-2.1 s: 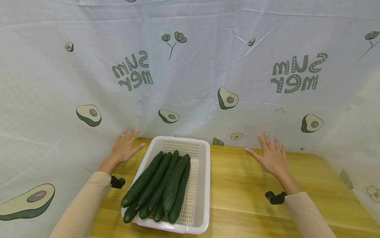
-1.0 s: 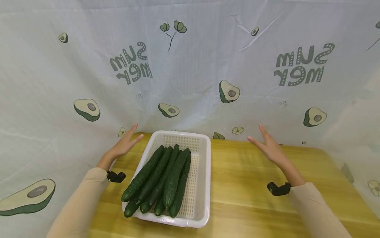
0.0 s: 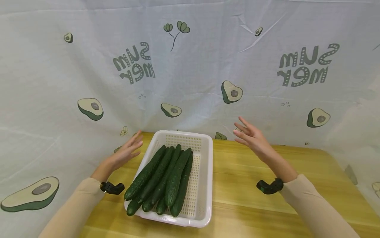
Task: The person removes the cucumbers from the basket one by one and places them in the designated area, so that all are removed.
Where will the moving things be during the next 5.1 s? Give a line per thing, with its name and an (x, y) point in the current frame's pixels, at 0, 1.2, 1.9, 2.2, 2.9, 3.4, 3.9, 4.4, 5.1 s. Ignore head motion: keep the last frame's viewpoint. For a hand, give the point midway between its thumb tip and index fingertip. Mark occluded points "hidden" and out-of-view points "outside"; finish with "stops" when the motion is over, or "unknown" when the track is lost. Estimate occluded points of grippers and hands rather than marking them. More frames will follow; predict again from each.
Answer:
left hand: (146, 136) (152, 153) stops
right hand: (245, 123) (216, 133) (203, 143) (199, 145) (195, 152) (193, 156) (194, 158) (192, 159) (193, 155)

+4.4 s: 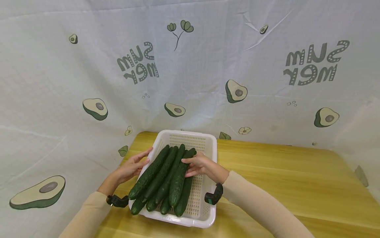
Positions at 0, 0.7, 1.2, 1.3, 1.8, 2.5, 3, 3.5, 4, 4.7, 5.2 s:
thick bumpy green cucumber: (179, 177) (180, 174) (189, 169) (192, 167) (207, 163) (225, 163) (232, 168) (232, 172) (231, 177) (230, 179) (229, 181)
right hand: (196, 159) (197, 155) (204, 147) (206, 146) (218, 141) (235, 141) (243, 145) (243, 152) (241, 157) (239, 160) (239, 163)

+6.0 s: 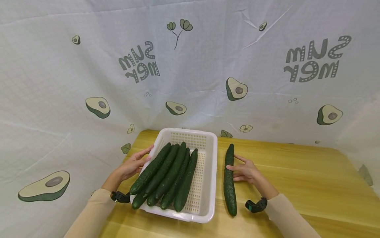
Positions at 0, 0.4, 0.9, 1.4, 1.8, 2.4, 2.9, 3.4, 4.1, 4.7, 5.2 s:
right hand: (238, 162) (239, 163) (239, 163) (240, 164) (242, 157) (238, 140) (224, 134) (205, 138) (192, 146) (189, 152) (188, 154)

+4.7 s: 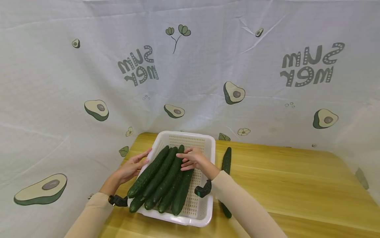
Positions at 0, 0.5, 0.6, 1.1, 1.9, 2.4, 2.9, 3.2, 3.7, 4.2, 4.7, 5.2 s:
long curved green cucumber: (170, 174) (170, 174) (170, 174) (170, 175) (172, 176) (174, 176) (173, 173) (174, 171) (180, 169) (188, 165) (197, 162) (206, 161)
right hand: (187, 154) (186, 157) (186, 157) (185, 158) (186, 159) (191, 161) (191, 156) (191, 152) (197, 149) (205, 145) (214, 142) (223, 142)

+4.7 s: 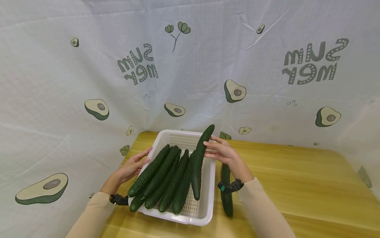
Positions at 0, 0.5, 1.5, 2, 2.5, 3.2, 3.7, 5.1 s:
long curved green cucumber: (198, 161) (206, 160) (222, 166) (227, 170) (233, 174) (235, 178) (235, 179) (238, 181)
right hand: (215, 141) (223, 141) (238, 147) (243, 150) (247, 154) (249, 159) (247, 159) (250, 164)

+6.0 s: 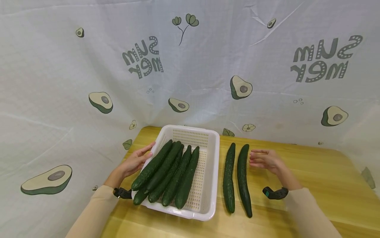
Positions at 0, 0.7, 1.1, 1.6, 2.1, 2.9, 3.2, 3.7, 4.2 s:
right hand: (257, 154) (246, 136) (229, 132) (211, 139) (203, 145) (201, 153) (200, 155) (201, 156) (202, 158)

